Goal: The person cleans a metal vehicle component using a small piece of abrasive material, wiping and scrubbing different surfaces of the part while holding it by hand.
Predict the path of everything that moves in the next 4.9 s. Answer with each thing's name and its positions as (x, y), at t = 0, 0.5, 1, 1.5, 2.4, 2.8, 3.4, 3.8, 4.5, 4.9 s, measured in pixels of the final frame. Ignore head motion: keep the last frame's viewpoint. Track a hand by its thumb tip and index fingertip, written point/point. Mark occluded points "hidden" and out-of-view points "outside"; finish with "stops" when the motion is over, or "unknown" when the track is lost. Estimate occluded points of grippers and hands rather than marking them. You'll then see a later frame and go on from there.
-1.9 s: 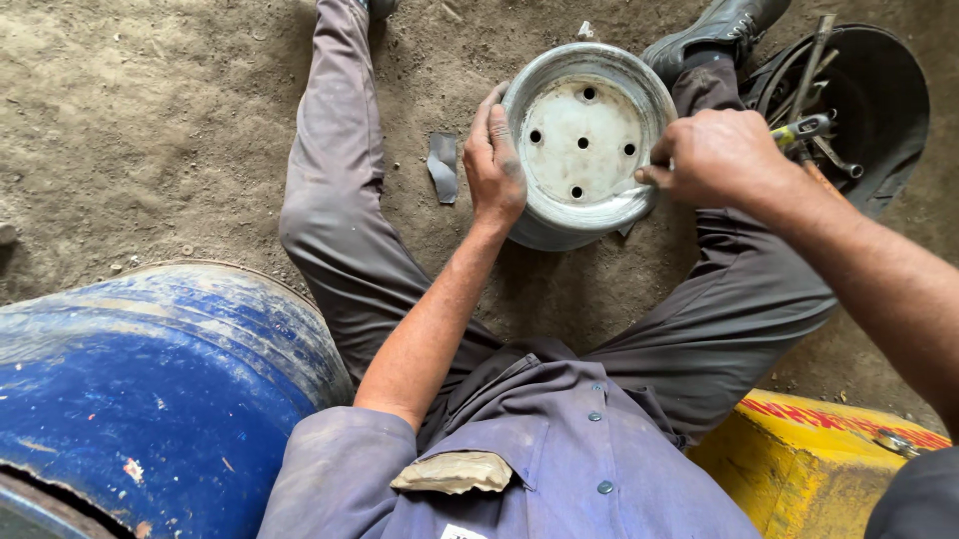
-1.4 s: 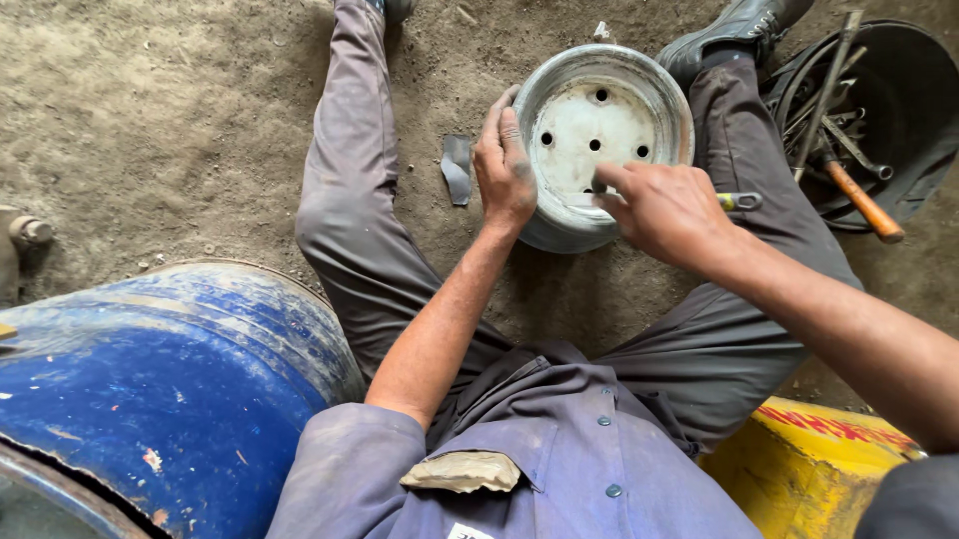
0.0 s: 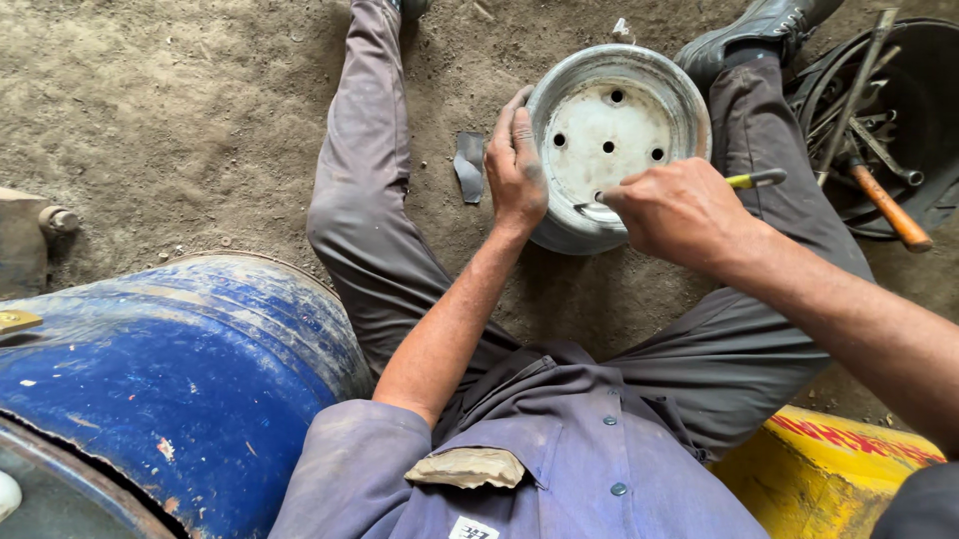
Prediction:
knife with yellow-green handle: (712, 186) (692, 198) (659, 151) (661, 162) (685, 147) (741, 146) (750, 170) (745, 176) (663, 191) (655, 197)
left hand: (519, 110)/(530, 88) (518, 109)/(528, 87) (514, 110)/(524, 90) (513, 111)/(524, 92) (521, 116)/(533, 96) (523, 114)/(532, 96) (523, 114)/(530, 93) (528, 114)/(534, 93) (543, 116)/(555, 101) (545, 114)/(555, 100)
right hand: (622, 209)/(614, 205) (608, 203)/(605, 202) (575, 140)/(574, 132) (575, 146)/(578, 137) (602, 116)/(609, 115) (660, 103)/(673, 106) (676, 117)/(697, 117) (739, 169)/(739, 162) (651, 187)/(657, 183) (629, 180)/(647, 196)

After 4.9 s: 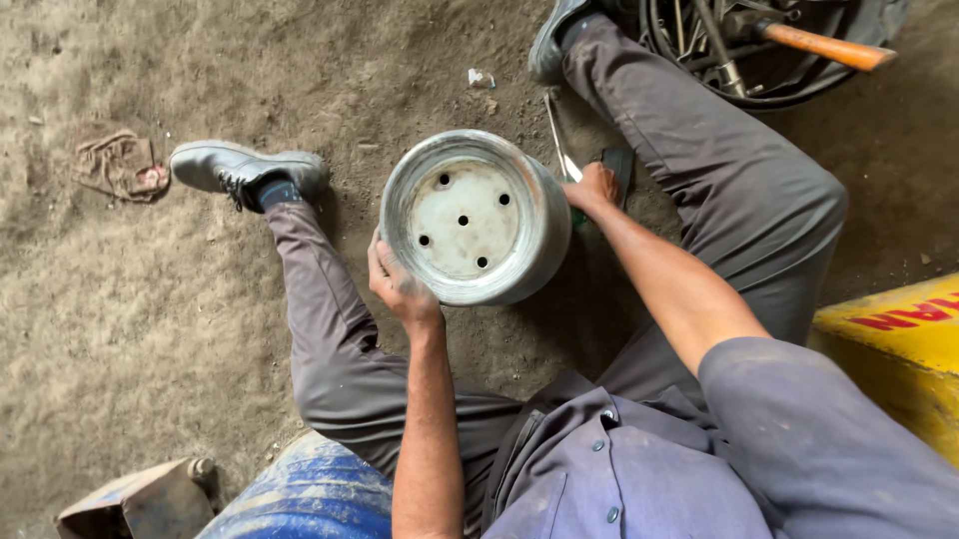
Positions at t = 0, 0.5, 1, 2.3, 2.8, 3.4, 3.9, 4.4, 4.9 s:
knife with yellow-green handle: (581, 180) hidden hidden (689, 88) stops
green-handled screwdriver: (566, 177) hidden hidden (727, 57) stops
dark piece of sandpaper: (617, 171) (617, 171) (617, 171) (563, 111) (505, 240) (488, 255) (533, 206) (502, 147) (507, 155)
left hand: (379, 241)/(389, 217) (381, 242)/(391, 219) (377, 247)/(388, 223) (390, 224)/(370, 208) (402, 215)/(365, 196) (394, 215)/(370, 199) (409, 219)/(370, 202) (421, 218)/(374, 199) (416, 217)/(366, 197)
right hand: (550, 181)/(580, 179) (644, 25)/(650, 60) (681, 54)/(679, 67) (575, 134)/(561, 104) (529, 275)/(505, 246) (524, 276)/(485, 271) (545, 215)/(518, 209) (489, 203)/(488, 134) (532, 191)/(493, 158)

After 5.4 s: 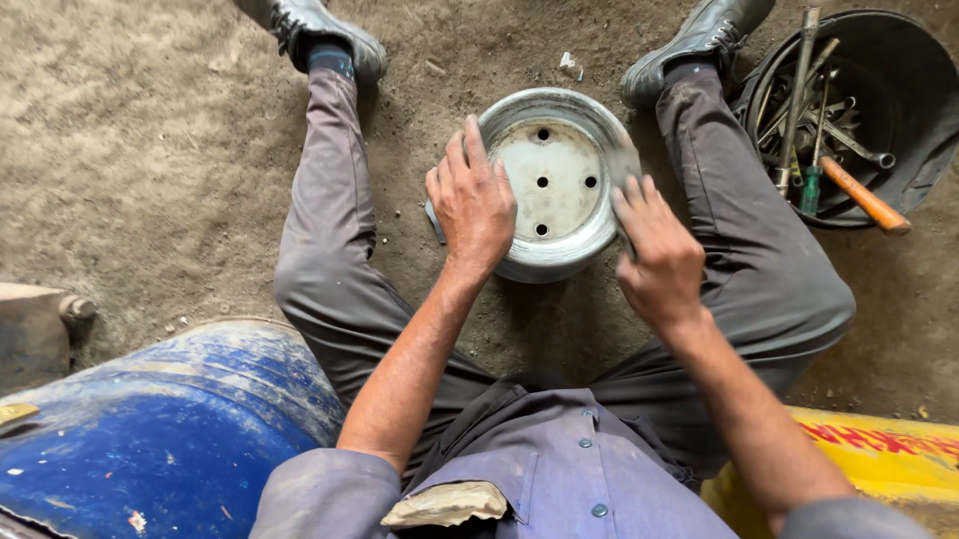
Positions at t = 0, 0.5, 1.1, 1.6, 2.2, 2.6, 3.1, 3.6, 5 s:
dark piece of sandpaper: (625, 177) (611, 225) (584, 239) (577, 238) (557, 256) (451, 206) (436, 197) (439, 128) (534, 89)
left hand: (499, 166)/(465, 119) (500, 168)/(470, 122) (498, 167)/(467, 123) (500, 166)/(468, 122) (454, 164)/(464, 134) (398, 190)/(465, 154) (394, 195)/(445, 153) (481, 196)/(454, 157) (491, 197)/(469, 147)
right hand: (630, 223)/(613, 183) (625, 273)/(602, 231) (619, 277)/(587, 245) (615, 276)/(587, 241) (597, 301)/(558, 273) (504, 252)/(451, 214) (481, 233)/(440, 211) (484, 167)/(440, 145) (580, 144)/(540, 116)

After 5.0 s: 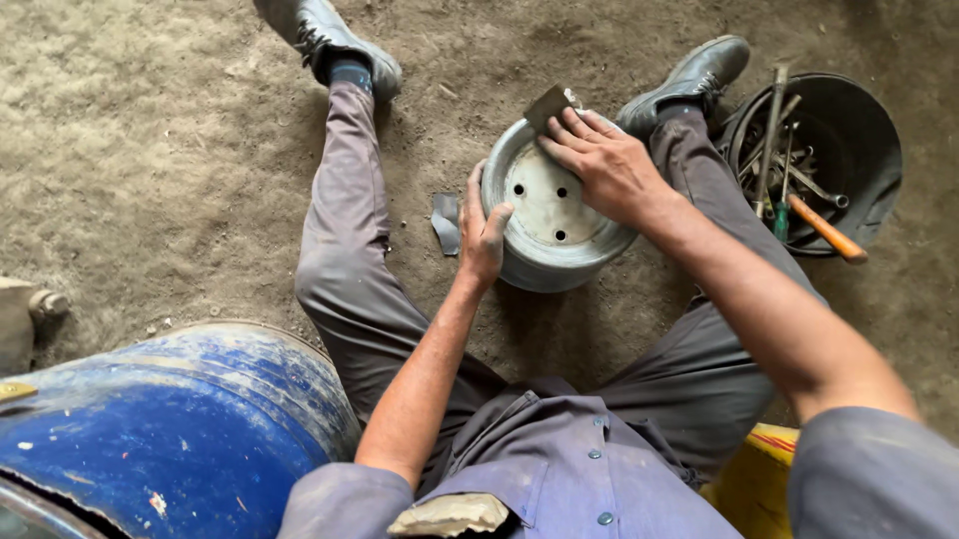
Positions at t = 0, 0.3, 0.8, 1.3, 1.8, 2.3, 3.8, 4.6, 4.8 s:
grey metal wheel rim: (562, 199) (564, 200) (564, 199) (548, 198) (550, 200) (605, 202) (600, 203) (592, 197) (590, 202)
dark piece of sandpaper: (550, 111) (624, 178) (628, 172) (599, 143) (605, 174) (602, 267) (546, 170) (544, 194) (590, 275)
left hand: (508, 206)/(485, 160) (509, 209)/(484, 162) (509, 209)/(486, 165) (498, 207)/(472, 166) (496, 205)/(468, 166) (586, 286)/(607, 234) (528, 172)/(534, 169) (532, 195)/(537, 190) (560, 265)/(578, 264)
right hand: (589, 162)/(554, 135) (658, 211)/(625, 184) (649, 211)/(625, 192) (619, 191)/(602, 159) (611, 227)/(600, 201) (600, 266)/(591, 242) (674, 179)/(681, 147) (666, 178)/(673, 145) (661, 177)/(668, 150)

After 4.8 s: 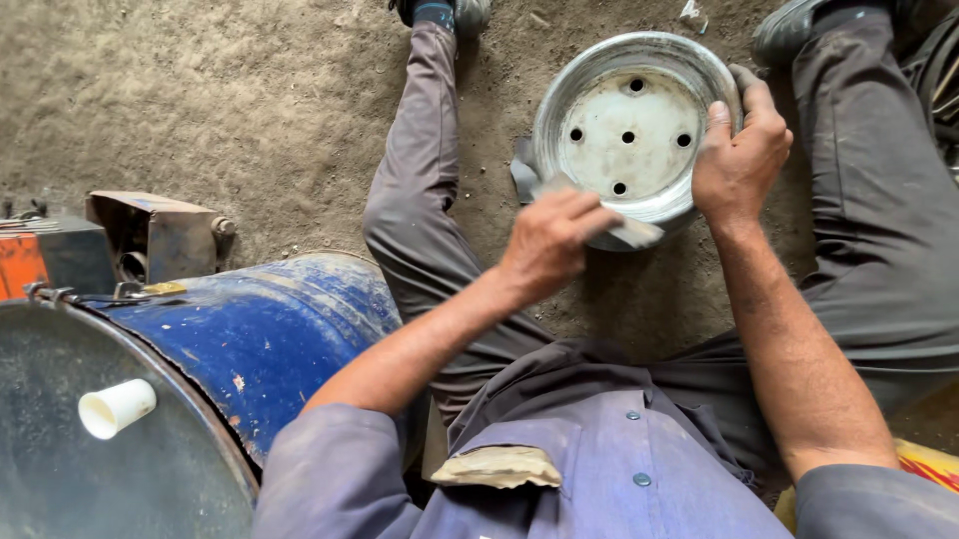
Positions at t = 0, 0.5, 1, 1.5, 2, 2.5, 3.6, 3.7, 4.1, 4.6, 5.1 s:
grey metal wheel rim: (632, 141) (616, 147) (609, 141) (605, 148) stops
dark piece of sandpaper: (611, 222) (561, 201) (581, 190) (546, 162) (641, 105) hidden (643, 183) (629, 203) (598, 120) (592, 104) (661, 198)
left hand: (579, 211)/(597, 210) (559, 204)/(580, 198) (567, 198)/(595, 189) (549, 166)/(566, 170) (617, 120)/(626, 114) (609, 132)/(612, 135) (648, 181)/(648, 178) (626, 205)/(629, 199) (660, 154)/(651, 152) (661, 141)/(652, 137) (663, 186)/(663, 185)
right hand: (718, 103)/(731, 68) (705, 107)/(721, 71) (710, 102)/(711, 66) (709, 105)/(702, 78) (721, 109)/(711, 83) stops

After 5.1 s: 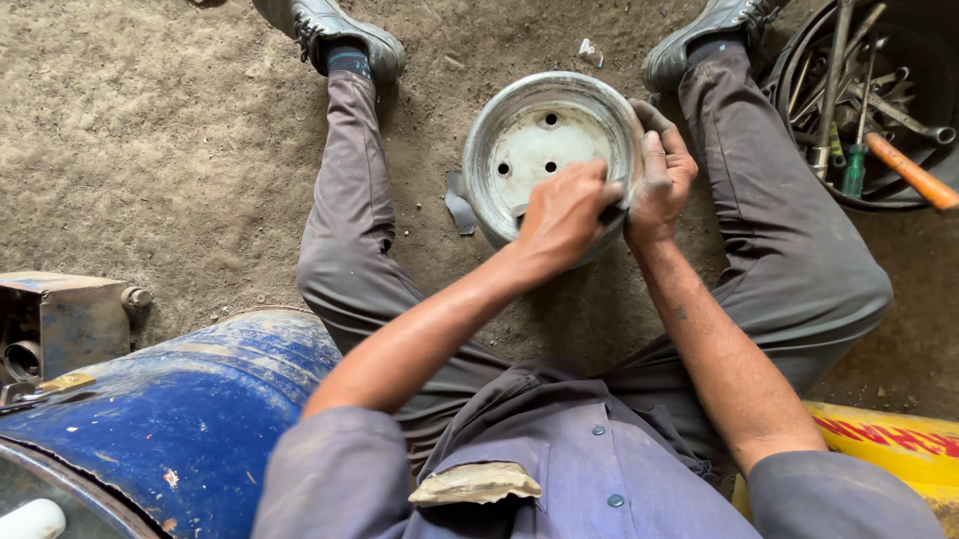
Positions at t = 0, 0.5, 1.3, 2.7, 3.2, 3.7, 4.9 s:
grey metal wheel rim: (551, 168) (550, 167) (548, 167) (563, 161) (571, 157) stops
dark piece of sandpaper: (605, 210) (619, 202) (642, 145) (536, 248) (512, 171) (512, 145) (531, 199)
left hand: (606, 198)/(605, 197) (612, 206)/(620, 196) (633, 161)/(638, 153) (516, 251)/(526, 231) (509, 169)/(502, 174) (500, 145)/(499, 144) (508, 257)/(529, 204)
right hand: (653, 132)/(639, 106) (679, 135)/(634, 110) (704, 132)/(642, 113) (636, 170)/(649, 109) (640, 168)/(653, 106) (643, 168)/(657, 102) (649, 171)/(663, 105)

